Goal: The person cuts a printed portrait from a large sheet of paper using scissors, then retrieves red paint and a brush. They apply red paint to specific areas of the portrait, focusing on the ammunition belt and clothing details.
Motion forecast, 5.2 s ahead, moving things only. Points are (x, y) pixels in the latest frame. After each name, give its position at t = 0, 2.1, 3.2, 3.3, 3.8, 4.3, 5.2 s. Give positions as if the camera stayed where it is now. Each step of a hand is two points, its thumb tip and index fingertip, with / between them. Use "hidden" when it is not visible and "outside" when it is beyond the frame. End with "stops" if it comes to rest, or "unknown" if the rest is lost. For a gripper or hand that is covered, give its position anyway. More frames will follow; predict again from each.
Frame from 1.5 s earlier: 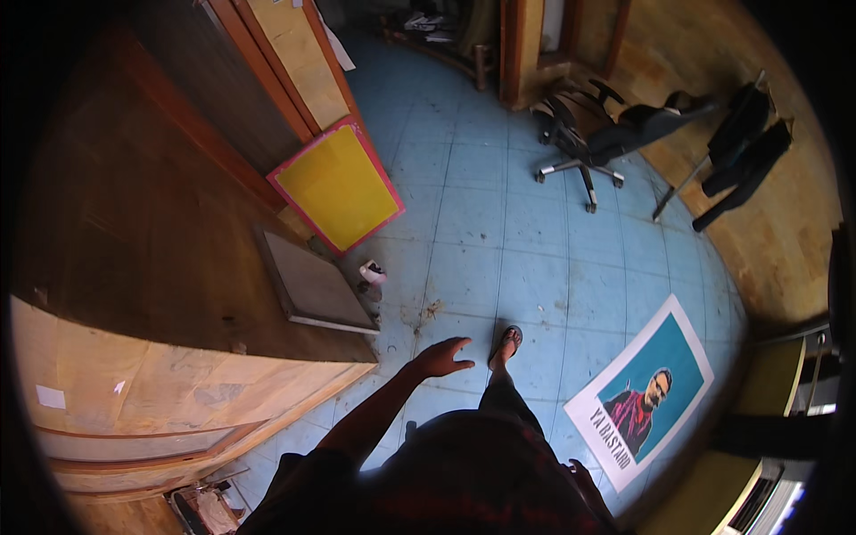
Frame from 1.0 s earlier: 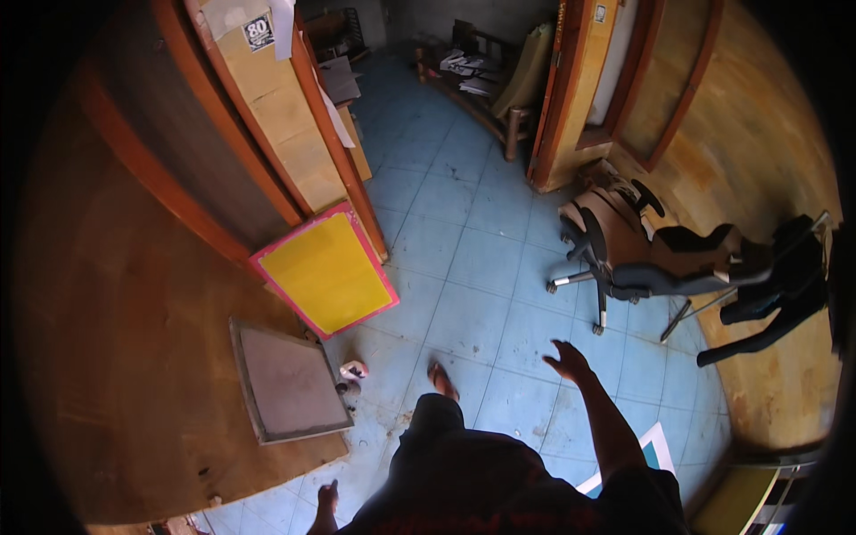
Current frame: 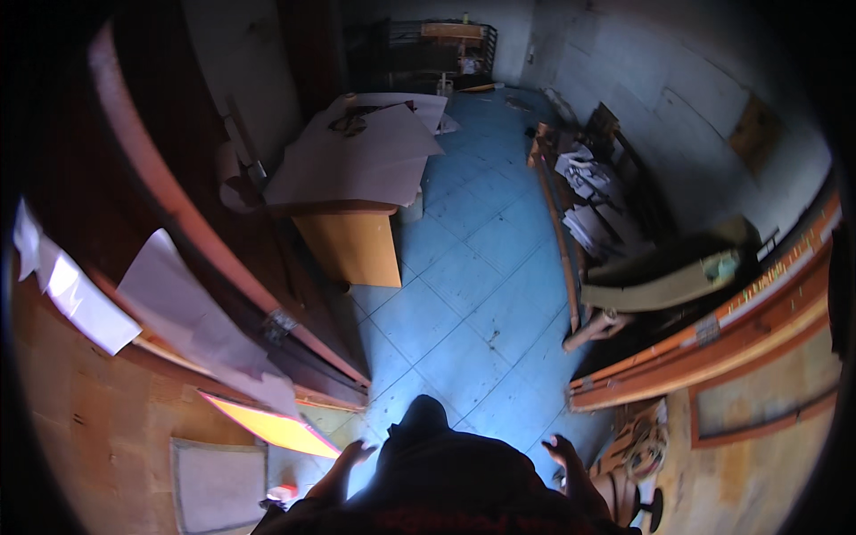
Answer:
white paper sheet with a cut-out notch: (361, 163) (378, 134) (389, 148) (391, 156) (421, 100) (466, 89) (595, 116)
left hand: (377, 446)/(364, 442) (407, 161)/(396, 151) (452, 157)/(443, 162) (456, 164)/(449, 171) (466, 144)/(460, 151) (523, 93)/(522, 102) (622, 131)/(624, 137)
right hand: (538, 444)/(551, 436) (473, 130)/(467, 132) (417, 126)/(417, 134) (416, 127)/(416, 135) (409, 103)/(408, 115) (429, 125)/(426, 127) (530, 134)/(530, 136)

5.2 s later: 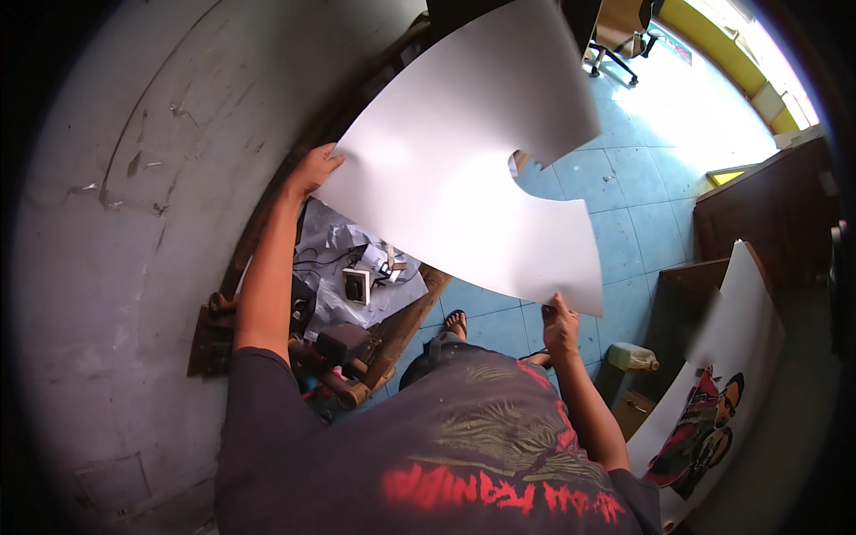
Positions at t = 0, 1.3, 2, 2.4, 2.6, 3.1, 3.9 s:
white paper sheet with a cut-out notch: (455, 167) (440, 242) (601, 222) hidden hidden hidden hidden
cut-out portrait of a man in a red jacket: (695, 439) (695, 439) (683, 434) (689, 438) (693, 436) (686, 534) outside
left hand: (345, 159)/(353, 153) (422, 280)/(411, 268) (669, 353)/(676, 340) (688, 361)/(699, 355) (688, 357)/(699, 352) (684, 365)/(693, 359) (693, 345)/(699, 343)
right hand: (557, 294)/(558, 292) (599, 442)/(607, 442) (637, 469)/(622, 465) (623, 471)/(617, 466) (630, 474)/(625, 473) outside outside

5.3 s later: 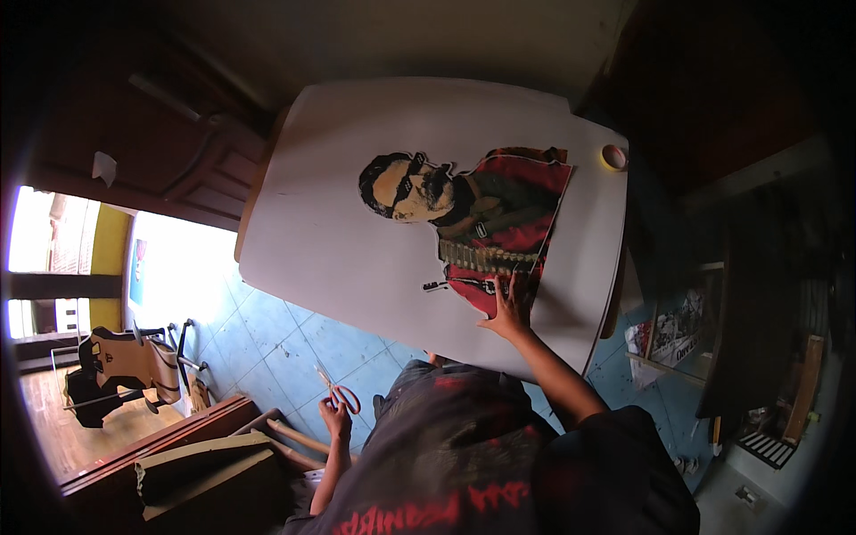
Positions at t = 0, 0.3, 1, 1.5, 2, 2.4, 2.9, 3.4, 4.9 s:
cut-out portrait of a man in a red jacket: (481, 211) (480, 209) (501, 128) (554, 190) (681, 364) (699, 431) (755, 420) (784, 328) (741, 353)
red-handled scissors: (334, 391) (336, 368) (337, 367) (329, 342) (373, 338) (448, 365) (558, 375) (609, 340) hidden
left hand: (338, 402)/(331, 399) (339, 381)/(331, 376) (339, 380)/(331, 375) (330, 354)/(326, 347) (357, 337)/(371, 336) (434, 374)/(455, 366) (543, 369)/(566, 381) (605, 333)/(618, 335) (711, 364)/(718, 344)
right hand: (483, 314)/(503, 269) (514, 293)/(523, 270) (614, 230)/(614, 223) (679, 311)/(681, 302) (741, 462)/(746, 456) (735, 490)/(733, 490) (787, 467)/(784, 470) (763, 403)/(765, 399) (585, 510)/(582, 513)

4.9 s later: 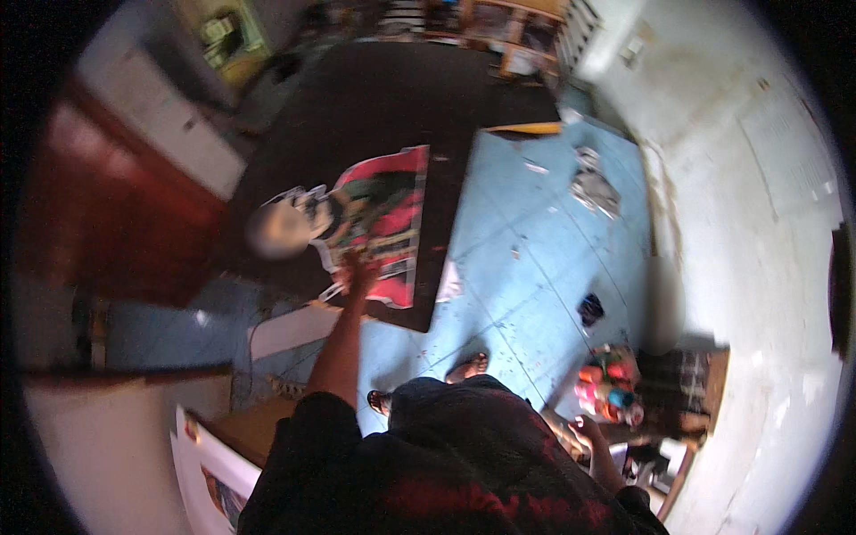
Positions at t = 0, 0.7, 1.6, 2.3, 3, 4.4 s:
left hand: (383, 265)/(359, 252) (422, 213)/(400, 193) (554, 192)/(539, 191) (592, 91)/(585, 95) (608, 147)/(606, 143) (636, 194)/(631, 202)
right hand: (568, 426)/(577, 418) (602, 321)/(607, 317) (741, 143)/(749, 134) (761, 103)/(769, 97) (751, 84)/(764, 86) (686, 181)/(685, 192)

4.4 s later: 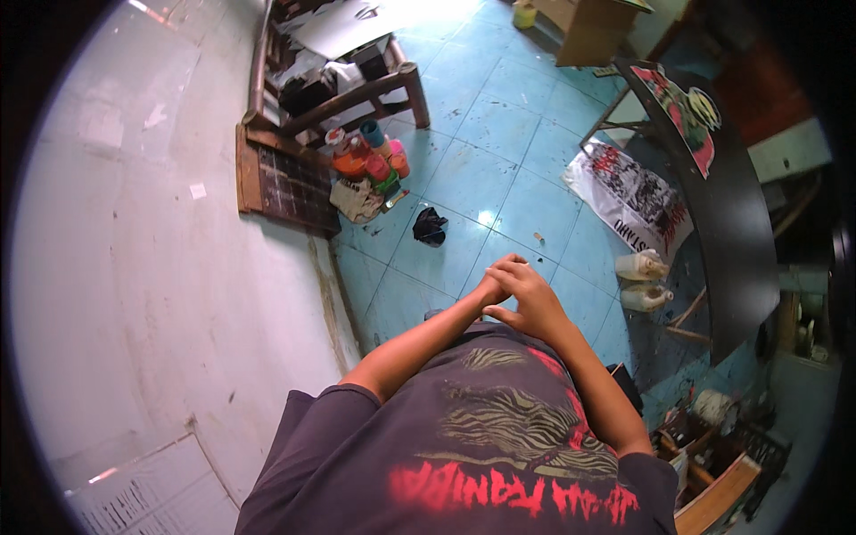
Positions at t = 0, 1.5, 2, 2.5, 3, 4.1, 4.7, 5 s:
blue plastic cup: (372, 132) (372, 132) (372, 132) (372, 132) (372, 132) (356, 136) (333, 159) (338, 157)
left hand: (523, 284)/(519, 274) (424, 226)/(422, 233) (398, 274)/(397, 284) (422, 175)/(413, 185) (406, 166)/(384, 169) (374, 141)/(361, 149) (346, 166)/(334, 172) (356, 172)/(347, 181)
right hand: (493, 306)/(493, 275) (545, 201)/(538, 193) (545, 175)/(541, 170) (537, 123)/(534, 122) (537, 134)/(534, 135) (514, 135)/(514, 126) stops

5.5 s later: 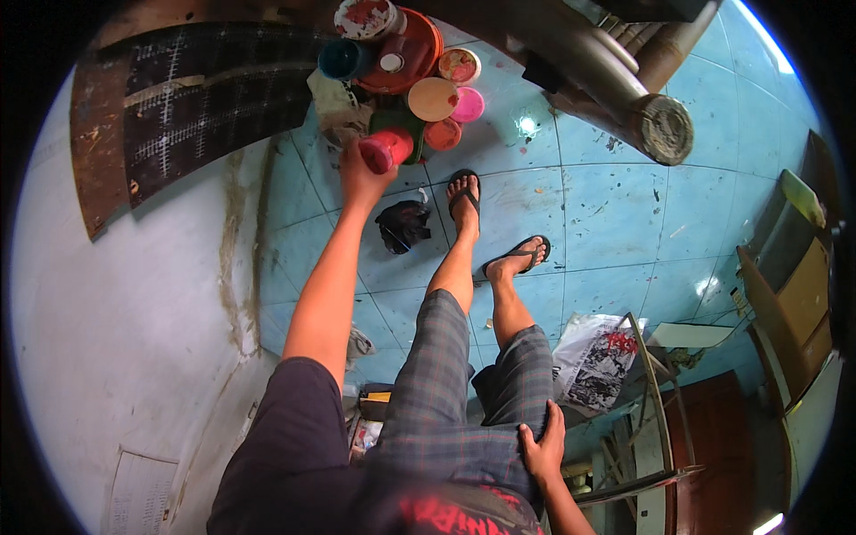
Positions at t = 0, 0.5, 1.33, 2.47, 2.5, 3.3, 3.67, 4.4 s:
red paint jar: (389, 148) (483, 392) outside outside outside outside outside outside
pink-red paint jar lid: (376, 155) (442, 419) outside hidden hidden outside outside outside
left hand: (395, 168)/(361, 135) (435, 403)/(444, 352) outside unknown
right hand: (524, 429)/(553, 402) (535, 363)/(510, 339) (659, 527)/(620, 512) outside outside outside outside/(597, 534) outside

